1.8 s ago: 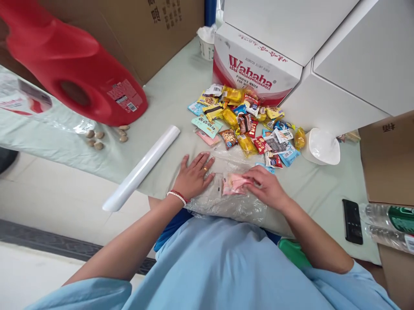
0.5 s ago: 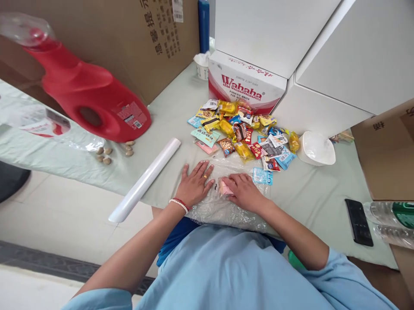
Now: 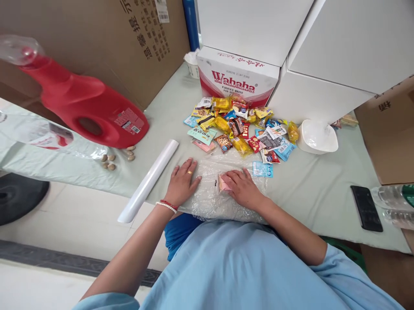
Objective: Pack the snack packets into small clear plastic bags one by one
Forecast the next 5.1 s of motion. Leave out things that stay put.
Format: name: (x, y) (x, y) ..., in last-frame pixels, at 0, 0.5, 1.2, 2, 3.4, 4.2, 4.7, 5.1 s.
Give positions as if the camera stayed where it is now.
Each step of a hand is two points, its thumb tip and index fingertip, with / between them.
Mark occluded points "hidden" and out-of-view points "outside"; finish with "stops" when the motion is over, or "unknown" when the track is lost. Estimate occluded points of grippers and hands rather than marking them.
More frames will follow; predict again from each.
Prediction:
pink snack packet: (224, 183) (227, 183) (234, 182) stops
clear plastic wrap sheet: (217, 198) (217, 198) (233, 192) (238, 180) (236, 175) (243, 182) (239, 183) (239, 182)
left hand: (200, 176)/(197, 162) (204, 198)/(209, 184) (196, 218)/(207, 211) (207, 176)/(204, 177) (229, 184)/(232, 178) (229, 185)/(231, 183) (206, 182)/(211, 183) (222, 176)/(216, 166)
right hand: (228, 189)/(221, 177) (233, 186)/(224, 177) (264, 221)/(253, 207) (264, 177)/(263, 180) (241, 170)/(233, 161) (232, 162)/(229, 164) (232, 195)/(222, 194) (233, 194)/(223, 193)

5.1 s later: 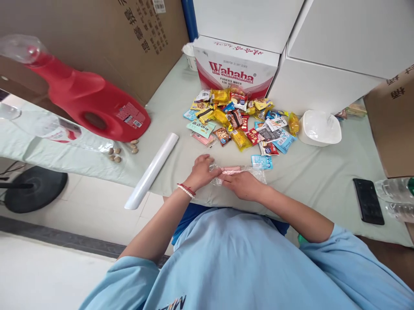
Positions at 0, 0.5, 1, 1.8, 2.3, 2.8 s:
clear plastic wrap sheet: (233, 172) (228, 172) (236, 167) (243, 171) (228, 165) (226, 165)
left hand: (220, 168)/(214, 159) (209, 172)/(204, 174) (227, 173)/(234, 168) (239, 171)/(233, 168) (229, 182)/(234, 169) (224, 177)/(227, 174)
right hand: (230, 185)/(221, 184) (230, 186)/(221, 184) (238, 177)/(230, 178) (253, 170)/(252, 171) (234, 169)/(233, 171) (233, 165)/(232, 166)

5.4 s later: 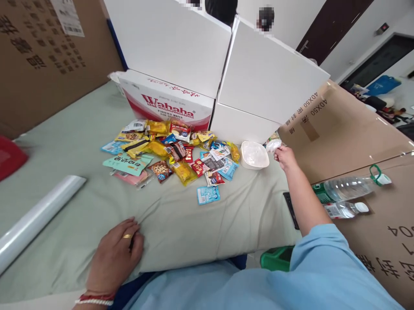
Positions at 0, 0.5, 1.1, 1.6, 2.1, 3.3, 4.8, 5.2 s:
clear plastic wrap sheet: (274, 145) (196, 211) (177, 219) (168, 225) (172, 213) (179, 215) (186, 239) (180, 229)
left hand: (140, 232)/(143, 227) (197, 224)/(195, 219) (168, 226)/(167, 229) (161, 235)/(152, 217) (146, 219)/(148, 221) (143, 227)/(140, 228) (144, 211)/(142, 216) (126, 234)/(125, 227)
right hand: (271, 148)/(272, 149) (203, 218)/(198, 222) (182, 221)/(186, 208) (181, 212)/(187, 213) (197, 212)/(200, 214) (215, 219)/(217, 219) (227, 235)/(220, 236) (229, 211)/(223, 199)

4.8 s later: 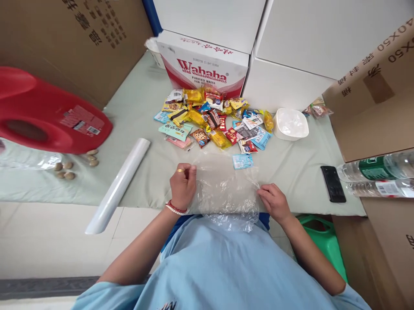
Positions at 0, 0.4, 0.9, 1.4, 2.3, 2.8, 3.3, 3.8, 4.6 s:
clear plastic wrap sheet: (226, 191) (221, 184) (224, 186) (225, 185) (222, 188) (220, 189) (217, 187) (206, 186) (206, 186)
left hand: (194, 166)/(192, 170) (184, 181)/(182, 176) (207, 169)/(206, 157) (208, 176)/(208, 177) (211, 186)/(211, 174) (210, 186)/(211, 176) (209, 185)/(208, 172) (199, 175)/(198, 162) (203, 182)/(198, 163)
right hand: (260, 194)/(253, 194) (261, 175)/(256, 164) (253, 166)/(252, 163) (223, 152)/(220, 154) (209, 165)/(210, 163) (205, 164)/(206, 167) (202, 158)/(204, 158) (226, 197)/(217, 181) (213, 124)/(222, 117)

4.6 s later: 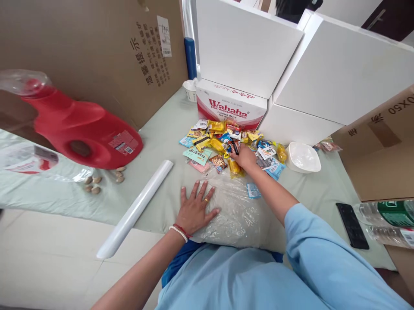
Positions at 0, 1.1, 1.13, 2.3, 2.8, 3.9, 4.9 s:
clear plastic wrap sheet: (232, 211) (232, 211) (232, 211) (232, 211) (232, 211) (223, 209) (231, 198)
dark brown striped snack packet: (234, 147) (226, 200) (226, 200) (228, 203) stops
brown patterned snack packet: (219, 163) (219, 163) (219, 163) (234, 183) (225, 198) (230, 199) (230, 199)
left hand: (218, 209)/(215, 188) (214, 210)/(210, 189) (214, 210)/(210, 189) (214, 210)/(210, 189) (213, 210)/(210, 189) (198, 243)/(206, 217) (219, 207)/(227, 199)
right hand: (232, 152)/(240, 146) (232, 210)/(226, 193) (231, 208)/(226, 191) (231, 186)/(231, 180) (230, 209)/(226, 195) (248, 248)/(244, 230) (254, 201)/(255, 206)

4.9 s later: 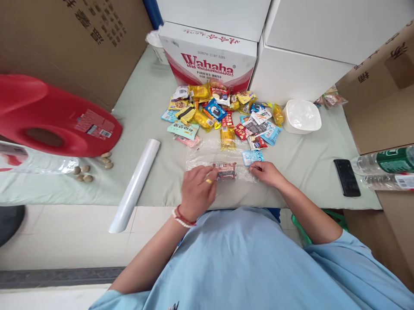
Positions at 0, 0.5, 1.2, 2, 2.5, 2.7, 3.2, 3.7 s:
clear plastic wrap sheet: (224, 169) (225, 167) (215, 171) (215, 175) (237, 176) (233, 175) (220, 164) (234, 170)
dark brown striped snack packet: (225, 173) (228, 171) (217, 173) (218, 175) (226, 168) (225, 168) (219, 165) (232, 170)
brown patterned snack packet: (225, 169) (229, 169) (217, 170) (219, 172) (227, 166) (227, 166) (220, 163) (234, 168)
left hand: (212, 178)/(219, 170) (227, 174)/(227, 168) (211, 173)/(213, 170) (205, 175)/(200, 176) (227, 178)/(233, 171) (230, 178)/(234, 171) (228, 183)/(231, 174) (229, 175)/(231, 162)
right hand: (250, 169)/(251, 173) (228, 143)/(226, 141) (227, 179)/(224, 182) (224, 187)/(219, 182) (247, 160)/(243, 159) (242, 178)/(244, 174) (227, 164)/(225, 165) (240, 163)/(236, 171)

